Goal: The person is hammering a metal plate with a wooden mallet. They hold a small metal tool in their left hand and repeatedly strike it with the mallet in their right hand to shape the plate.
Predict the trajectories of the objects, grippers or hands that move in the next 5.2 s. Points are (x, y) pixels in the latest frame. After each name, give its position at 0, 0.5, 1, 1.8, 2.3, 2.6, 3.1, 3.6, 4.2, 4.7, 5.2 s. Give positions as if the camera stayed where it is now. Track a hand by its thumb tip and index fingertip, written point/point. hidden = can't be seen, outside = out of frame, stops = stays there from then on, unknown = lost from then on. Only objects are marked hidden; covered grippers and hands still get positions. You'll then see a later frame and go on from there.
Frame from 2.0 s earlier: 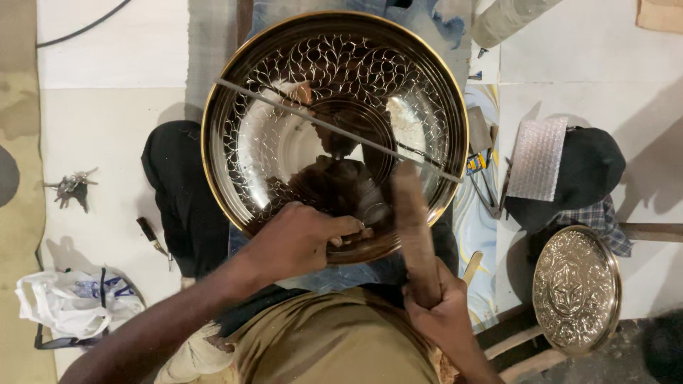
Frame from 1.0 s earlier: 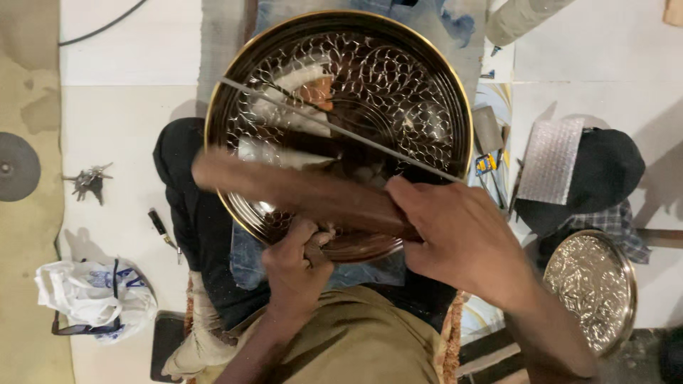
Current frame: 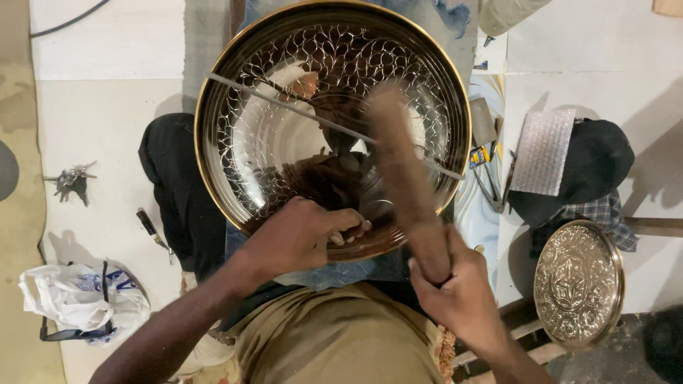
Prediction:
wooden mallet stick: (411, 187) (394, 250) (390, 263) (425, 247) (411, 248) (415, 271) (379, 221) (396, 164) (263, 164) (283, 173) (362, 161)
small metal chisel: (354, 230) hidden hidden (367, 234) (366, 246) (365, 250) (340, 237) (315, 223) (306, 229) (316, 231) (339, 230)
left hand: (329, 245)/(361, 228) (331, 249)/(366, 243) (330, 257)/(351, 253) (338, 235)/(371, 228) (332, 233)/(375, 238) (338, 241)/(372, 248) (327, 245)/(354, 221) (309, 240)/(321, 214) (308, 237)/(304, 213) (316, 246)/(319, 215) (313, 251)/(341, 223)
right hand: (416, 264)/(432, 238) (396, 304)/(410, 286) (395, 305)/(409, 284) (394, 294)/(410, 286) (394, 296)/(416, 292) (407, 294)/(421, 289) (423, 289)/(426, 259) (399, 268)/(401, 239) (403, 248)/(383, 215) (398, 241)/(383, 205) (426, 250)/(435, 222)

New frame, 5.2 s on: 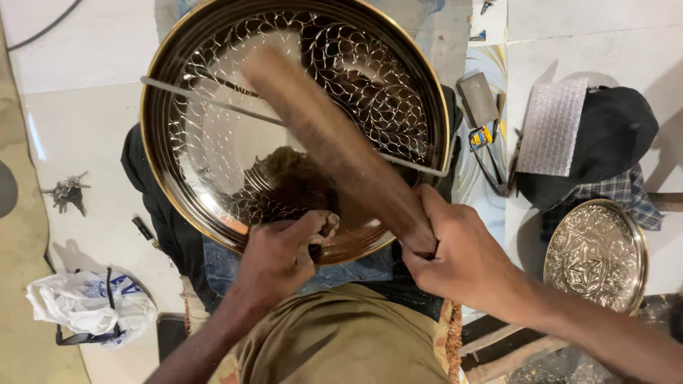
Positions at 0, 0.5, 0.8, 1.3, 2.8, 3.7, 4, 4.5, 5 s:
wooden mallet stick: (341, 155) (353, 222) (361, 231) (406, 226) (310, 207) (218, 175) (229, 170) (274, 198) (352, 173)
small metal chisel: (326, 228) (333, 231) (338, 233) (346, 236) hidden (294, 237) (297, 238) (316, 235) (334, 231)
left hand: (300, 251)/(327, 220) (295, 252)/(337, 229) (313, 244)/(351, 237) (314, 230)/(358, 227) (297, 248)/(314, 224) (291, 241)/(291, 233) (290, 237)/(297, 225) (307, 242)/(311, 228) (304, 254)/(331, 224)
right hand: (415, 246)/(424, 216) (410, 291)/(418, 260) (396, 297)/(405, 276) (388, 300)/(407, 293) (417, 269)/(410, 232) (394, 226)/(366, 189) (356, 234)/(343, 201) (395, 246)/(389, 215) (410, 247)/(421, 228)

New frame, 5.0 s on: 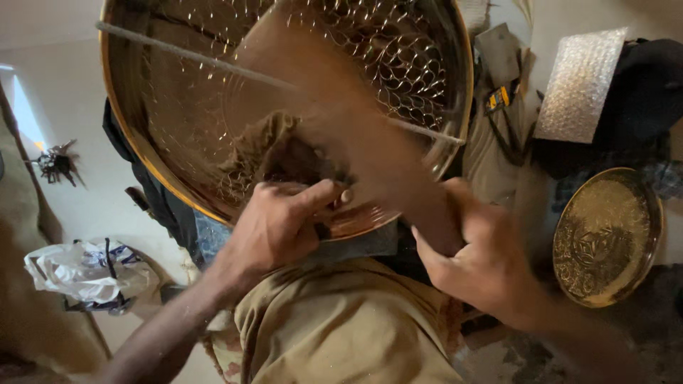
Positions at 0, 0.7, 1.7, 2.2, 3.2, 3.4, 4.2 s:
wooden mallet stick: (357, 139) (371, 190) (304, 148) (258, 148) (419, 190) (455, 202) (480, 215)
small metal chisel: (337, 203) hidden (307, 200) (306, 212) (372, 215) (375, 221) (372, 224)
left hand: (305, 226)/(334, 194) (312, 233)/(358, 199) (299, 210)/(305, 183) (304, 214)/(316, 200) (331, 232)/(363, 217) (336, 228)/(394, 206) (335, 220)/(388, 204)
right hand: (420, 220)/(433, 200) (421, 259)/(427, 239) (390, 237)/(394, 196) (414, 220)/(387, 190) (411, 282)/(427, 275) (402, 291)/(418, 274) (413, 273)/(425, 285)

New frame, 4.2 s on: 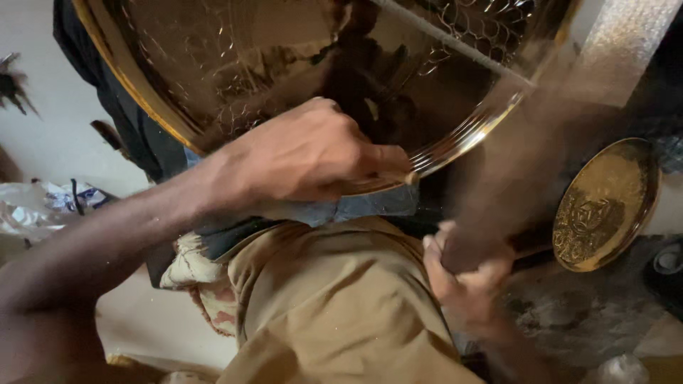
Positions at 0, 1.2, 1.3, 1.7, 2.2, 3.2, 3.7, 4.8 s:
wooden mallet stick: (512, 176) (337, 55) (285, 66) (305, 104) (424, 89) (522, 218) (405, 156) (386, 76)
small metal chisel: (393, 179) (319, 149) (314, 161) (342, 161) (374, 161) (399, 184) hidden (322, 140)
left hand: (351, 172)/(413, 157) (314, 158)/(319, 131) (312, 159)/(321, 138) (325, 162)/(335, 144) (331, 180)/(371, 155) (362, 173)/(422, 172) (351, 175)/(408, 146) (319, 152)/(332, 122)
right hand: (430, 235)/(441, 248) (434, 179)/(444, 119) (441, 182)/(437, 126) (458, 186)/(456, 121) (464, 198)/(482, 182) (425, 246)/(435, 268) (451, 229)/(462, 214) (434, 191)/(458, 160)

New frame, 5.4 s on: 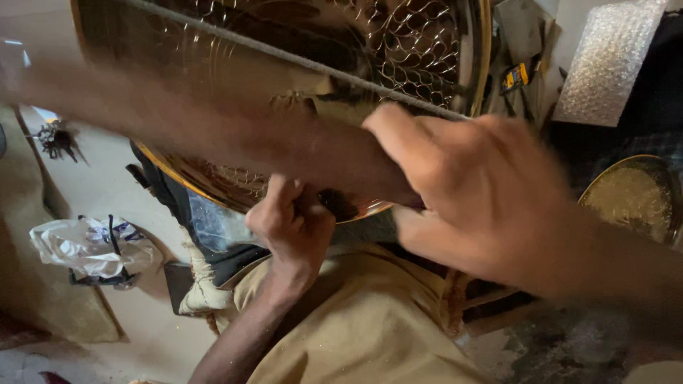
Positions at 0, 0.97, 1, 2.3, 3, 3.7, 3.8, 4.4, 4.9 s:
wooden mallet stick: (229, 133) (404, 167) (417, 163) (461, 120) (335, 139) (242, 96) (176, 57) (310, 144) (338, 111)
small metal chisel: (300, 192) hidden hidden (361, 168) (330, 167) (298, 167) (297, 166) (320, 168) (339, 170)
left hand: (302, 193)/(306, 176) (353, 197)/(379, 171) (351, 197)/(382, 171) (351, 190)/(368, 154) (328, 194)/(334, 159) (304, 180)/(299, 144) (305, 183)/(298, 147) (316, 177)/(323, 162) (335, 190)/(344, 164)
right hand: (401, 201)/(391, 155) (452, 238)/(470, 220) (452, 239)/(470, 218) (452, 218)/(471, 200) (438, 212)/(440, 161) (401, 196)/(383, 122) (401, 201)/(385, 123) (468, 172)/(462, 151) (456, 192)/(461, 152)

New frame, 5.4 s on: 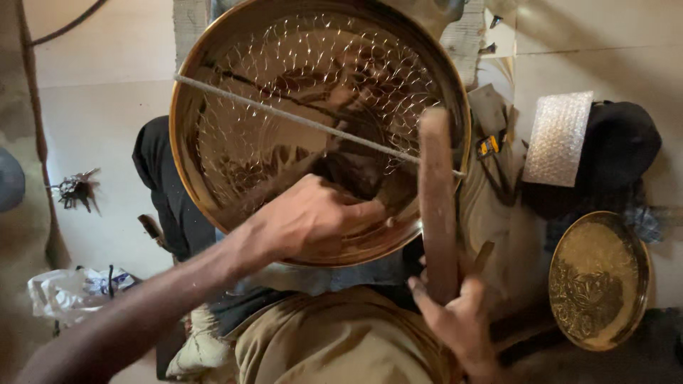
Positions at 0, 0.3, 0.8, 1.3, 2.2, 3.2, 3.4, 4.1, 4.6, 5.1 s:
wooden mallet stick: (438, 208) (454, 256) (472, 246) (343, 200) (318, 157) (329, 189) (372, 191) (484, 281) (443, 242) (327, 193)
small metal chisel: (376, 225) (381, 233) (379, 230) (355, 224) (309, 212) (339, 218) (344, 219) (376, 230) (370, 224) (314, 226)
left hand: (359, 224)/(380, 213) (369, 223)/(401, 219) (359, 227)/(380, 217) (332, 237)/(339, 209) (315, 219)/(315, 196) (327, 232)/(328, 226) (334, 225)/(351, 206) (346, 217)/(381, 219) (342, 219)/(371, 205) (314, 228)/(323, 213)
right hand: (414, 279)/(428, 263) (412, 298)/(428, 298) (426, 280)/(439, 277) (428, 250)/(425, 194) (411, 231)/(412, 192) (435, 241)/(430, 200) (435, 257)/(443, 217) (412, 303)/(424, 307) (426, 283)/(440, 263) (458, 252)/(447, 208)

